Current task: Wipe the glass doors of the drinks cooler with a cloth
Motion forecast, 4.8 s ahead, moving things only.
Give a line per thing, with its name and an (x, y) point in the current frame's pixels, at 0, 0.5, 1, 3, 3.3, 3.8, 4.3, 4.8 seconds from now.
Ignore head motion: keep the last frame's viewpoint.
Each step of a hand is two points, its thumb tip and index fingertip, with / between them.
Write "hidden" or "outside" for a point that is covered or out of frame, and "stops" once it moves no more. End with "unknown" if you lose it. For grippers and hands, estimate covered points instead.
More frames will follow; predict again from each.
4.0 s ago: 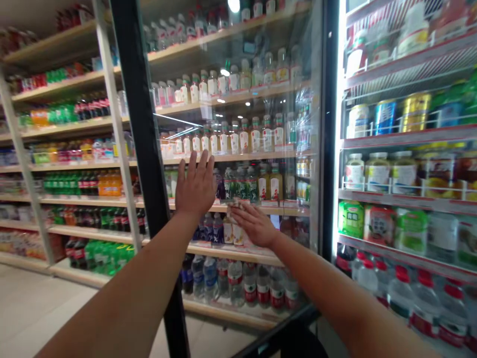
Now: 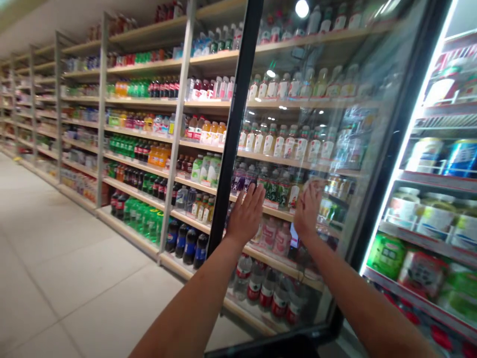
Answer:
small crumpled beige cloth: (313, 189) (312, 178) hidden (317, 184) (276, 191) (270, 204) (296, 215) (279, 185)
left hand: (259, 208)/(265, 190) (259, 209)/(265, 191) (259, 209)/(264, 191) (261, 210)/(265, 190) (289, 224)/(290, 200) (273, 221)/(279, 209) (298, 228)/(303, 217) (283, 201)/(289, 186)

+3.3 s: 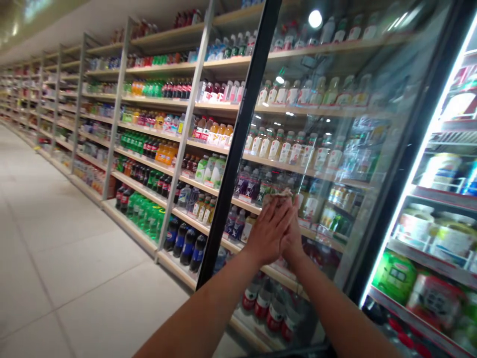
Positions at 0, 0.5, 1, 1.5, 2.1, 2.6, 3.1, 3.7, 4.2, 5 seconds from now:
small crumpled beige cloth: (280, 199) (273, 212) (299, 225) (284, 193) (278, 180) (280, 188) (282, 228) (280, 235) (278, 186) (303, 215)
left hand: (292, 235)/(294, 209) (275, 230)/(282, 217) (300, 240)/(307, 228) (287, 209)/(294, 194) (279, 198)/(287, 181) (276, 204)/(289, 190) (282, 244)/(295, 233) (278, 251)/(291, 240) (277, 207)/(288, 191) (301, 231)/(310, 217)
right hand: (280, 222)/(283, 201) (310, 229)/(321, 214) stops

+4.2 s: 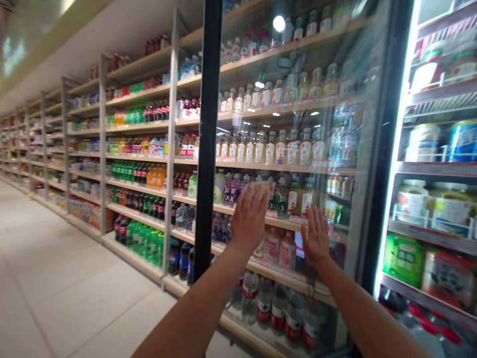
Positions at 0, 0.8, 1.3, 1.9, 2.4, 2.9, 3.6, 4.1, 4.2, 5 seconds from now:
small crumpled beige cloth: (259, 190) (292, 215) (257, 180) (242, 180) (254, 189) (292, 205) (296, 212) (278, 186) (293, 207) (271, 235)
left hand: (262, 212)/(269, 194) (292, 232)/(298, 215) (263, 197)/(268, 180) (247, 199)/(253, 179) (256, 207)/(264, 191) (294, 223)/(301, 209) (296, 227)/(303, 214) (282, 204)/(287, 189) (295, 223)/(300, 209) (273, 254)/(279, 238)
right hand: (303, 226)/(310, 210) (304, 227)/(310, 211) (304, 228)/(310, 212) (305, 228)/(311, 212) (304, 227)/(310, 211) (303, 227)/(309, 211) (304, 227)/(310, 212) (305, 228)/(311, 212) (304, 228)/(310, 212) (313, 219)/(323, 203)

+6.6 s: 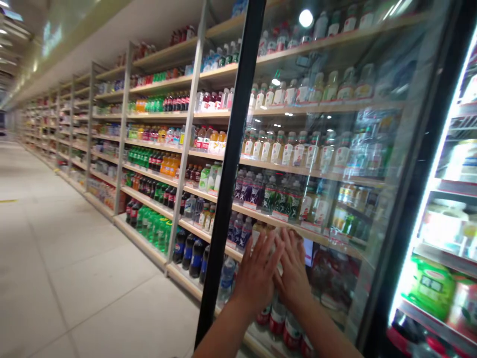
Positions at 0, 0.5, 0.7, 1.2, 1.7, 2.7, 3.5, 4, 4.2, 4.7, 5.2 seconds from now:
small crumpled beige cloth: (286, 238) (308, 227) (316, 223) (322, 213) (298, 224) (333, 225) (311, 222) (298, 216) (330, 216) (292, 215) (373, 234)
left hand: (272, 265)/(282, 244) (274, 230)/(273, 208) (275, 231)/(272, 209) (275, 231)/(272, 209) (276, 231)/(272, 208) (273, 230)/(274, 207) stops

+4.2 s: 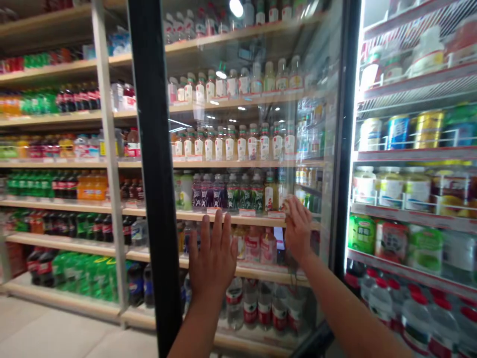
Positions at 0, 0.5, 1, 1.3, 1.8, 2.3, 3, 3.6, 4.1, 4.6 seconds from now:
small crumpled beige cloth: (289, 206) (254, 217) (325, 210) (272, 217) (276, 219) (285, 228) (277, 214) (283, 198) (291, 207) (280, 190)
right hand: (290, 215)/(291, 199) (260, 229)/(252, 212) (322, 212)/(325, 200) (276, 230)/(270, 213) (278, 231)/(273, 215) (285, 236)/(284, 222) (278, 227)/(274, 211) (282, 213)/(280, 196) (288, 216)/(288, 199) (281, 200)/(281, 182)

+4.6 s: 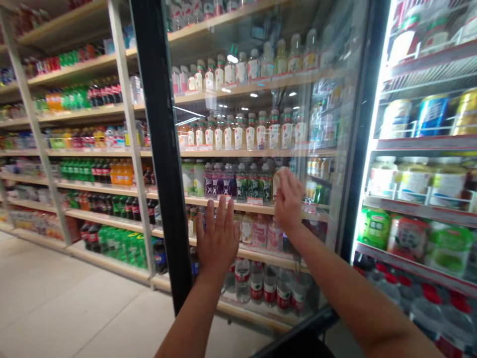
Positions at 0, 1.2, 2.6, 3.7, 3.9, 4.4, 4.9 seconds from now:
small crumpled beige cloth: (282, 179) (280, 188) (251, 265) (254, 262) (267, 227) (267, 215) (254, 207)
right hand: (283, 189)/(282, 171) (286, 190)/(282, 175) (264, 270)/(249, 264) (260, 269)/(245, 265) (267, 245)/(258, 233) (267, 229)/(260, 216) (261, 212)/(252, 198)

